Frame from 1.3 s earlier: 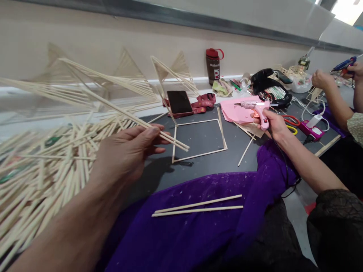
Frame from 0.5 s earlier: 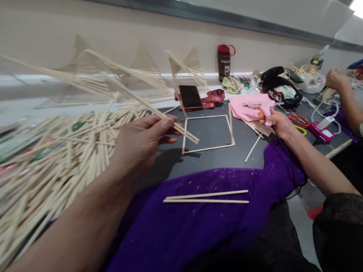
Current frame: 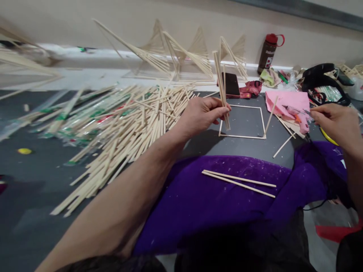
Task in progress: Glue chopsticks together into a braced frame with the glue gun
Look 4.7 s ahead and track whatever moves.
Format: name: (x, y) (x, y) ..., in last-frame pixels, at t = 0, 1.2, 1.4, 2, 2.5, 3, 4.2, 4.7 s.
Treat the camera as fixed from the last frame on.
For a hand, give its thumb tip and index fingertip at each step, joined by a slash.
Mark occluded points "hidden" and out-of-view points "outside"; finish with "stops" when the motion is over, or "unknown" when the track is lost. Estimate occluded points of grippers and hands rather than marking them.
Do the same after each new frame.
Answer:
V-shaped pair of wooden chopsticks: (222, 91) (235, 99) (234, 100) (231, 102) (232, 105) (228, 105) (234, 107) (231, 106)
left hand: (228, 109)/(230, 112) (217, 134)/(219, 135) stops
right hand: (313, 114)/(308, 116) (222, 102)/(230, 108) (222, 103)/(229, 110) (218, 105)/(227, 111) (214, 117)/(225, 127) (207, 115)/(222, 128) (224, 125)/(219, 125) (221, 122)/(219, 126)

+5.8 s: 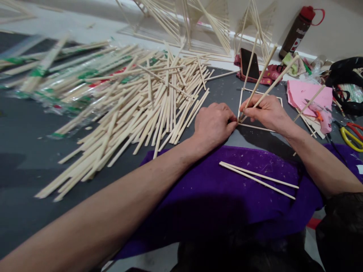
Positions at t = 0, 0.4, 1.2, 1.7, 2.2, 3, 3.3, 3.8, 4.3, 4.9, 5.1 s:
V-shaped pair of wooden chopsticks: (261, 93) (261, 91) (253, 94) (252, 95) (251, 94) (252, 95) (252, 95) (253, 95) (255, 94) (253, 92) (251, 92)

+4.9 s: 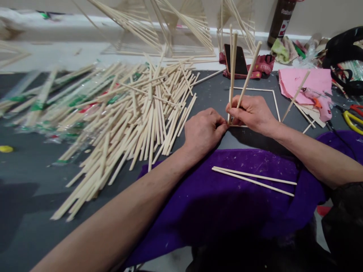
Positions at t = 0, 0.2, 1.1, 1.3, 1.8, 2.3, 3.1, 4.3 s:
V-shaped pair of wooden chopsticks: (238, 89) (235, 89) (231, 88) (230, 88) (231, 91) (231, 96) (232, 95) (236, 96)
left hand: (225, 124)/(224, 128) (223, 124)/(224, 128) (222, 125)/(226, 126) (222, 124)/(226, 126) (223, 124)/(225, 127) (224, 125)/(223, 129) (223, 125)/(223, 129) (226, 121)/(227, 122)

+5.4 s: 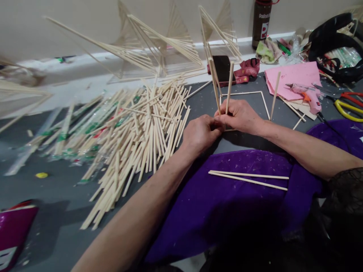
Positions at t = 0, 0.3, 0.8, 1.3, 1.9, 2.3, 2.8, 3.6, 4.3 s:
pink hot glue gun: (309, 95) (309, 95) (309, 95) (309, 95) (309, 95) (309, 95) (309, 95) (309, 92) outside
V-shaped pair of wooden chopsticks: (223, 100) (224, 101) (222, 102) (220, 102) (220, 103) (217, 104) (212, 104) (214, 102) (217, 100)
left hand: (220, 128)/(220, 130) (217, 130)/(221, 128) (218, 131)/(218, 131) (219, 130)/(219, 131) (226, 105)/(225, 103) (223, 108)/(223, 113) (222, 107)/(222, 107) (219, 105)/(220, 107) (222, 102)/(225, 104)
right hand: (217, 119)/(215, 122) (216, 119)/(215, 123) (215, 118)/(218, 125) (214, 120)/(217, 126) (212, 120)/(214, 125) (210, 121)/(210, 122) (232, 113)/(231, 118) (313, 98)/(312, 104) outside/(362, 98)

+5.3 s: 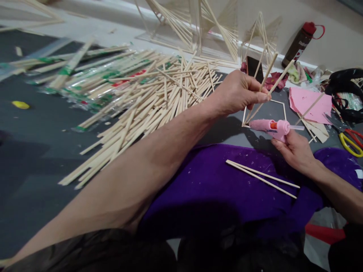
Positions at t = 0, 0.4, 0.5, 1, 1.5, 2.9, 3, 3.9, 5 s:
pink hot glue gun: (273, 128) (272, 127) (271, 127) (280, 124) (275, 122) (275, 127) (275, 127) hidden (325, 120)
right hand: (272, 140)/(281, 144) (270, 139)/(280, 145) (270, 140)/(280, 146) (277, 138)/(282, 138) (272, 137)/(276, 135) (272, 140)/(281, 143) (272, 140)/(282, 143) unknown

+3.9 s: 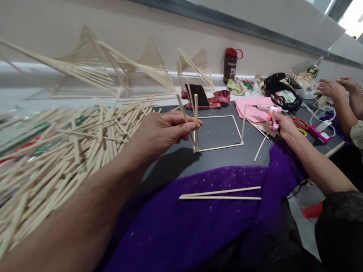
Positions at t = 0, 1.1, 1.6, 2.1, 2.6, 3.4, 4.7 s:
V-shaped pair of wooden chopsticks: (192, 124) (195, 121) (198, 119) (199, 120) (196, 120) (191, 120) (190, 120)
left hand: (200, 128)/(200, 129) (203, 125)/(202, 130) (199, 125)/(201, 130) (191, 143)/(189, 143) (191, 155)/(191, 157) stops

